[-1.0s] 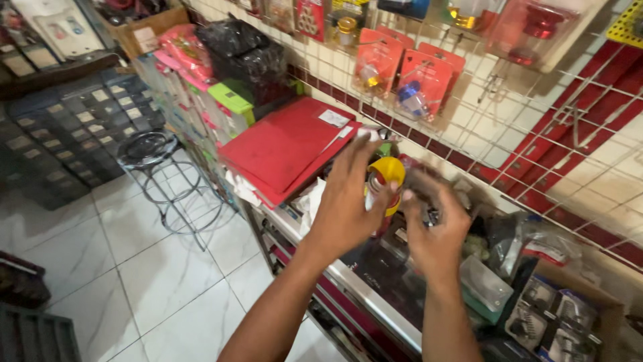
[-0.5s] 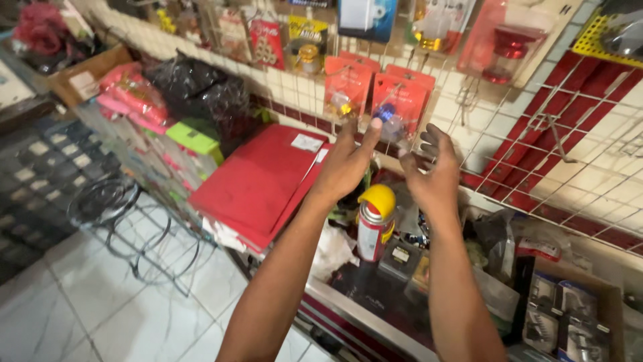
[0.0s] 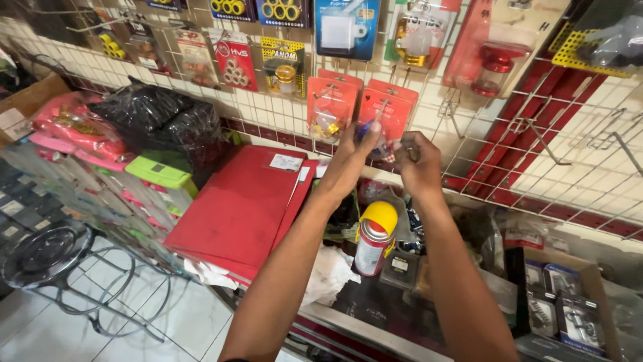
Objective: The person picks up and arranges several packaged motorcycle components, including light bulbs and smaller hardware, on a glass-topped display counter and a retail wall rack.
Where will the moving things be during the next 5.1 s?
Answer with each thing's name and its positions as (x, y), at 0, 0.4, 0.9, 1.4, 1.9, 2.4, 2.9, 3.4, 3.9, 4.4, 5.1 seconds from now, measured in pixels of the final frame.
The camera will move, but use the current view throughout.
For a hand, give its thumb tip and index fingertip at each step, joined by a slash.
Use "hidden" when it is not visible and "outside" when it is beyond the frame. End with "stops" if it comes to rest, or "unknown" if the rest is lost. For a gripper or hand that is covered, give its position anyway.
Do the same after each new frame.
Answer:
orange blister pack with blue part: (382, 124) (383, 135) (363, 144) (330, 213) outside outside hidden hidden hidden hidden hidden
left hand: (375, 125)/(374, 126) (369, 135)/(360, 128) (351, 157)/(328, 130) (329, 244)/(309, 202) outside outside unknown
right hand: (394, 144)/(393, 140) (402, 152)/(399, 149) (389, 160)/(385, 155) (350, 254)/(353, 212) outside/(285, 358) outside outside unknown

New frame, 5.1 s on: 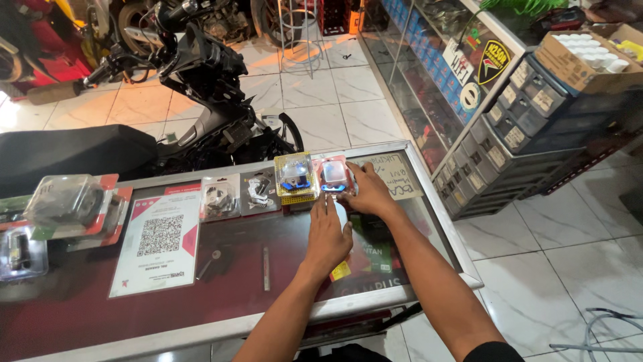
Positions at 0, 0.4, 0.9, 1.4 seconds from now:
left hand: (349, 225)/(329, 197) (350, 234)/(335, 197) (367, 293)/(369, 251) outside/(507, 356)
right hand: (341, 197)/(348, 161) (347, 215)/(358, 182) (379, 284)/(392, 257) outside

